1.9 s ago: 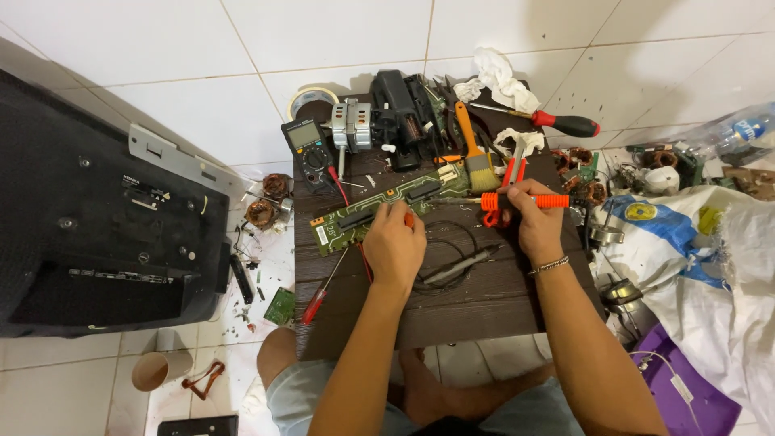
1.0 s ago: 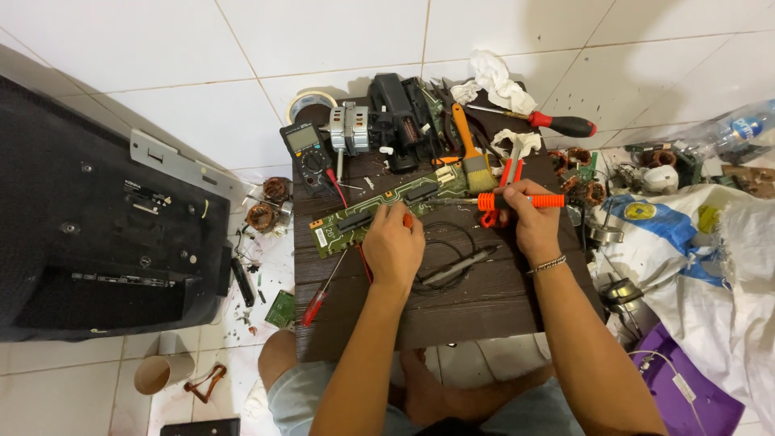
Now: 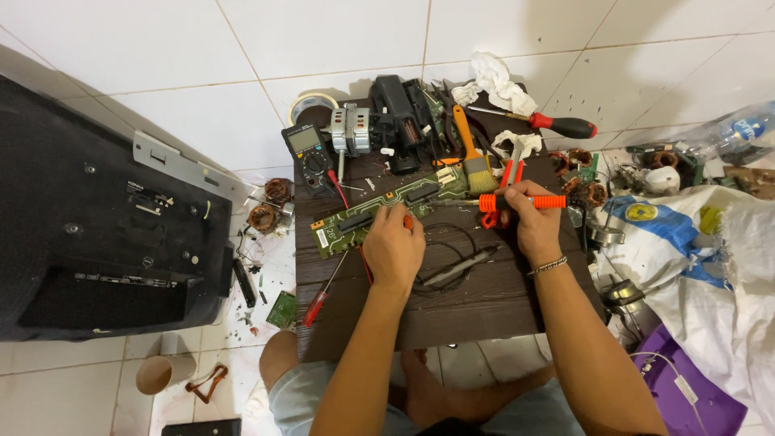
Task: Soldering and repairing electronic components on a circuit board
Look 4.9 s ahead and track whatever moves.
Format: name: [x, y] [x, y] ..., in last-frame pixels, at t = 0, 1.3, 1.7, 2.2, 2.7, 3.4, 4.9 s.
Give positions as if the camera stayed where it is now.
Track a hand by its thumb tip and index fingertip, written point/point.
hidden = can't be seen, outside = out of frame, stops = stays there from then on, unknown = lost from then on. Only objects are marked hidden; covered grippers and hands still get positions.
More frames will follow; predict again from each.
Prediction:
orange soldering iron: [499, 202] [498, 203] [498, 202] [498, 203] [497, 203] [500, 202] [515, 198]
right hand: [507, 192]/[498, 193] [506, 194]/[498, 194] [507, 193]/[498, 194] [507, 193]/[498, 193] [506, 192]/[496, 192] [508, 192]/[499, 192] [528, 185]/[519, 188]

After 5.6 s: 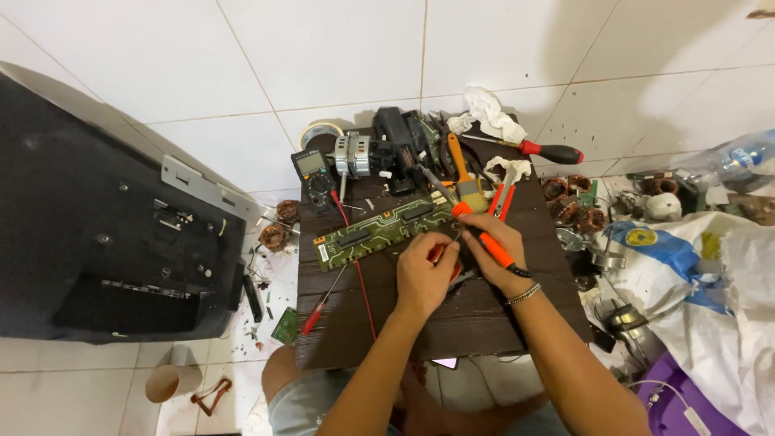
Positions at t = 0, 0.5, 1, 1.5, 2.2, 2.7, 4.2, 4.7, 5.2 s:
orange soldering iron: [469, 219] [504, 206] [527, 211] [508, 223] [501, 225] stops
small orange solder wire spool: [438, 256] [411, 268] [398, 265] [405, 248] [409, 245] [409, 245] stops
left hand: [455, 247]/[451, 248] [423, 254]/[412, 258] [409, 250]/[400, 254] [411, 236]/[408, 240] [412, 234]/[409, 236] stops
right hand: [462, 234]/[460, 218] [491, 216]/[492, 204] [553, 198]/[537, 205] [517, 212]/[512, 217] [509, 213]/[505, 218] stops

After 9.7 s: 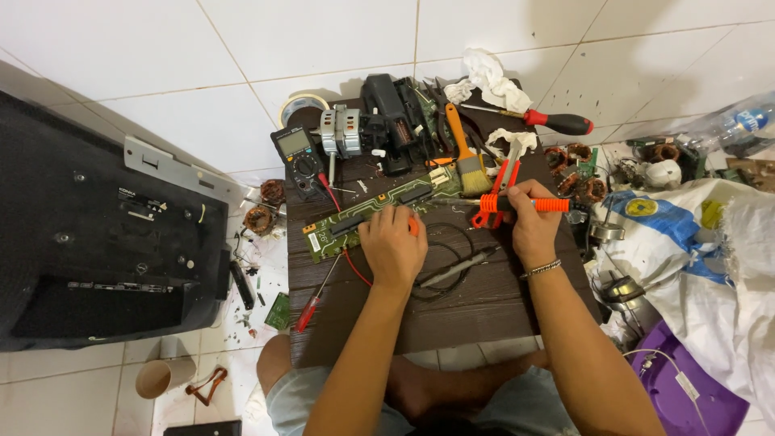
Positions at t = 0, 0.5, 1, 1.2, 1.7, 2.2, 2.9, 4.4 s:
orange soldering iron: [500, 203] [503, 203] [508, 204] [524, 191] [470, 207] [500, 202] [505, 240] [490, 240]
small orange solder wire spool: [414, 225] [413, 225] [413, 226] [412, 227] [434, 233] [411, 244] [420, 241] [426, 236]
left hand: [415, 216]/[410, 219] [414, 215]/[410, 218] [415, 216]/[410, 219] [416, 215]/[410, 219] [453, 222]/[447, 223] [425, 233]/[417, 237] stops
right hand: [509, 190]/[503, 196] [511, 189]/[506, 196] [519, 190]/[511, 196] [543, 184]/[531, 183] [463, 216]/[457, 199] [482, 211]/[487, 186] [514, 238]/[509, 232] [495, 237]/[491, 231]

